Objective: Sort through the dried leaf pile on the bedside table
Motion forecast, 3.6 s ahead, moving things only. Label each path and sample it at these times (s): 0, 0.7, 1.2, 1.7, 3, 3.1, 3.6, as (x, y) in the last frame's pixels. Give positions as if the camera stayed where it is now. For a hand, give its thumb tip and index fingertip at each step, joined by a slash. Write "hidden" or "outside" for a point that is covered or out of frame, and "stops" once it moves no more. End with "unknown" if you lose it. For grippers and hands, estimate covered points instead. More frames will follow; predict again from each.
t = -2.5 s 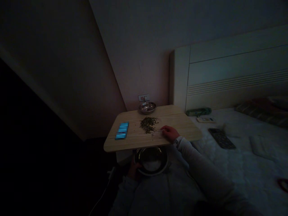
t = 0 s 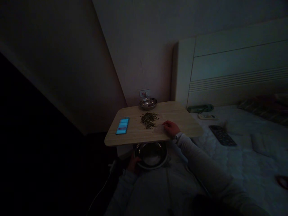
clear plastic scraper: (160, 128) (157, 130) (157, 129) (155, 132) (154, 134) stops
right hand: (164, 127)/(162, 126) (162, 128)/(160, 127) (162, 128)/(159, 127) (160, 132)/(157, 130) (160, 133)/(157, 131) stops

